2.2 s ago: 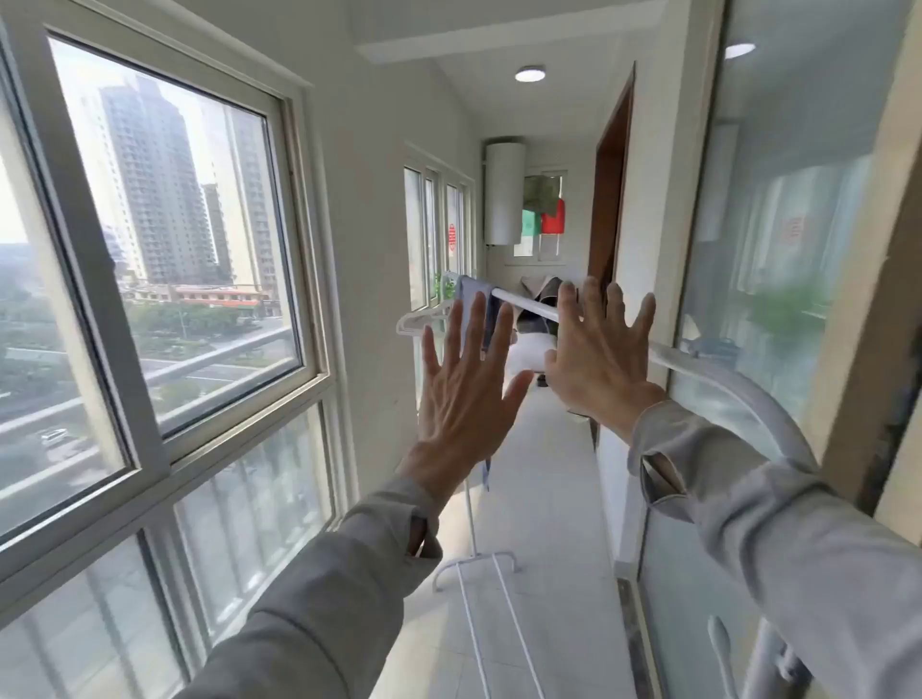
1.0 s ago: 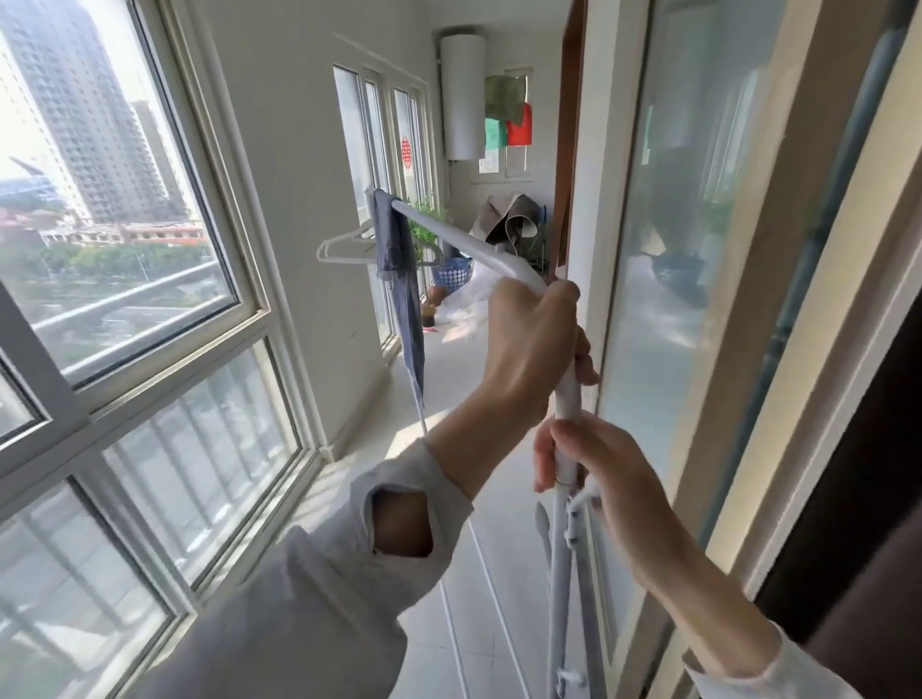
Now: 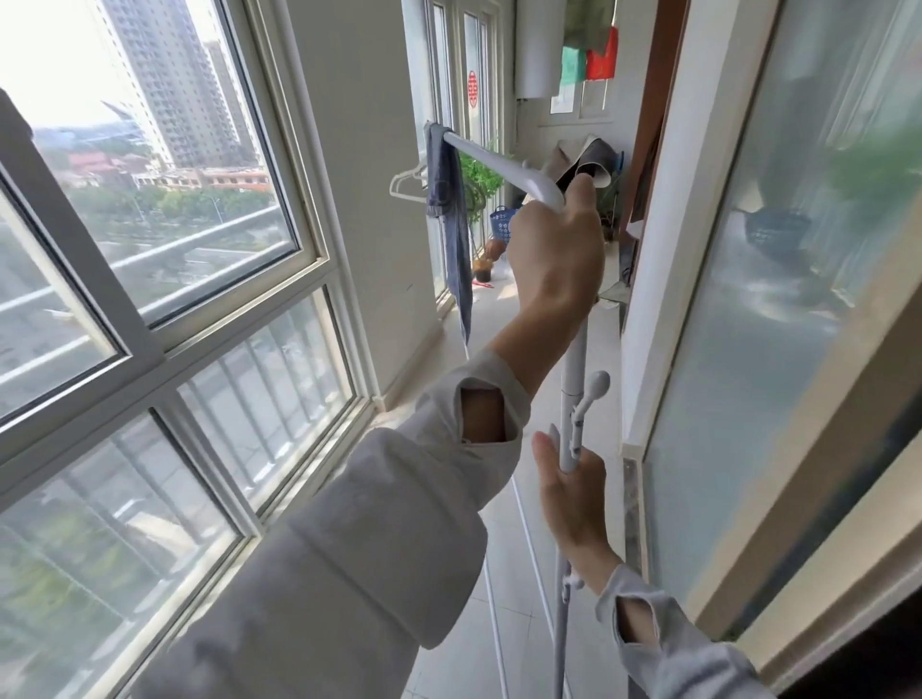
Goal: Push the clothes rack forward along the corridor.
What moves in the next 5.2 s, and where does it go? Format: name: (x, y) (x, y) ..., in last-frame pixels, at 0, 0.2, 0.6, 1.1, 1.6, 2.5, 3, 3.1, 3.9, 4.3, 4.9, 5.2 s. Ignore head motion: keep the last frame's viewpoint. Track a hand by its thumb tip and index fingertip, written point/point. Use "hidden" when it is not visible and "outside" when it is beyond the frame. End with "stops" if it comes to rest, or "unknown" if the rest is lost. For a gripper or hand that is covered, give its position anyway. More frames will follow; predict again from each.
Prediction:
white metal clothes rack: (573, 378) (565, 374) (538, 377) (492, 343) (515, 319) (499, 286) (493, 273) (493, 267) (470, 249) (452, 244) (452, 232) (452, 228)
left hand: (577, 185)/(578, 236) (576, 184)/(568, 244) (561, 228)/(550, 279) (497, 212)/(494, 253) (525, 206)/(529, 242) (502, 193)/(507, 212) (499, 186)/(503, 198) (498, 184)/(500, 196) (473, 179)/(467, 184) (454, 177)/(444, 183) (455, 176)/(450, 176) (456, 175)/(452, 178)
right hand: (538, 433)/(543, 483) (530, 426)/(536, 469) (513, 401)/(521, 432) (478, 365)/(480, 390) (500, 338)/(498, 354) (487, 303)/(492, 316) (485, 288)/(478, 299) (483, 285)/(477, 295) (464, 264)/(464, 279) (447, 260)/(446, 277) (448, 255)/(448, 264) (449, 252)/(448, 262)

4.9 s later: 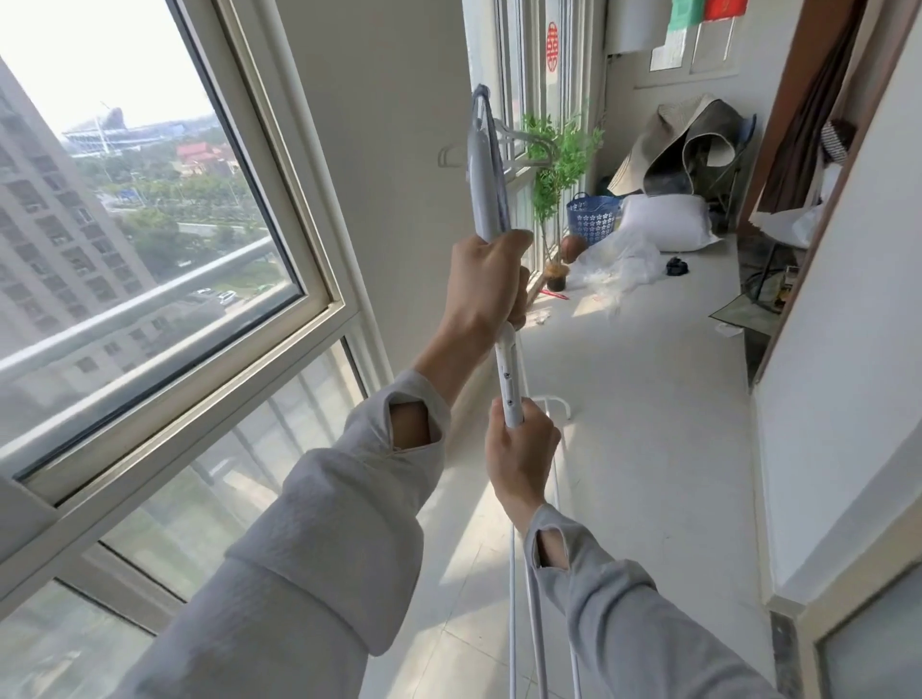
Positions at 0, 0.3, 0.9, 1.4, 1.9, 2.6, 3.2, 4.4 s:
white metal clothes rack: (509, 375) (509, 357) (479, 312) (458, 292) (460, 267) (447, 241) (457, 228) (473, 202)
left hand: (520, 254)/(505, 273) (522, 243)/(510, 268) (489, 217)/(468, 227) (465, 206)/(440, 210) (468, 189)/(445, 189) (455, 174)/(433, 173) (465, 166)/(444, 165) (477, 150)/(463, 147)
right hand: (500, 401)/(500, 427) (503, 390)/(500, 420) (484, 352)/(480, 368) (465, 333)/(459, 345) (464, 302)/(459, 313) (455, 275)/(449, 284) (463, 259)/(456, 268) (477, 233)/(474, 239)

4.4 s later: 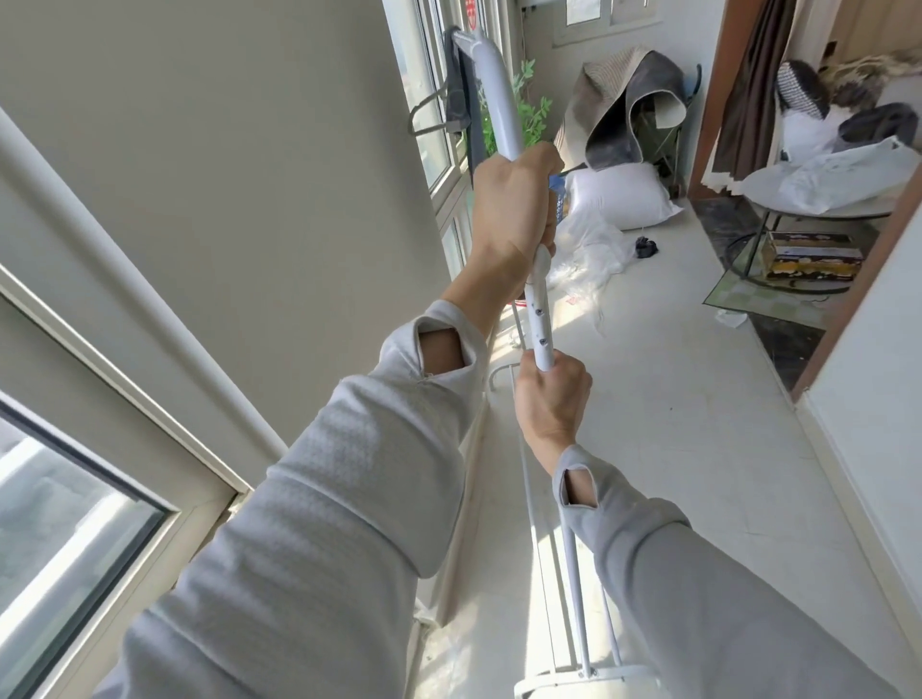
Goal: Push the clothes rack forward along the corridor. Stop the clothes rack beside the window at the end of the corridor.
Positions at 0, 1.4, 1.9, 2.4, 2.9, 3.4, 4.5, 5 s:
white metal clothes rack: (539, 317) (509, 244) (500, 223) (498, 204) (489, 193) (481, 185) (491, 158) (464, 162)
left hand: (543, 192)/(528, 197) (512, 161)/(498, 161) (504, 149)/(491, 148) (498, 136)/(486, 132) (492, 130)/(478, 126) (483, 124)/(468, 123) (492, 104)/(481, 100) (468, 110)/(455, 107)
right hand: (531, 361)/(536, 384) (508, 277)/(507, 298) (502, 260)/(503, 272) (497, 238)/(496, 253) (489, 226)/(490, 237) (482, 216)/(481, 227) (491, 186)/(491, 195) (467, 189)/(463, 197)

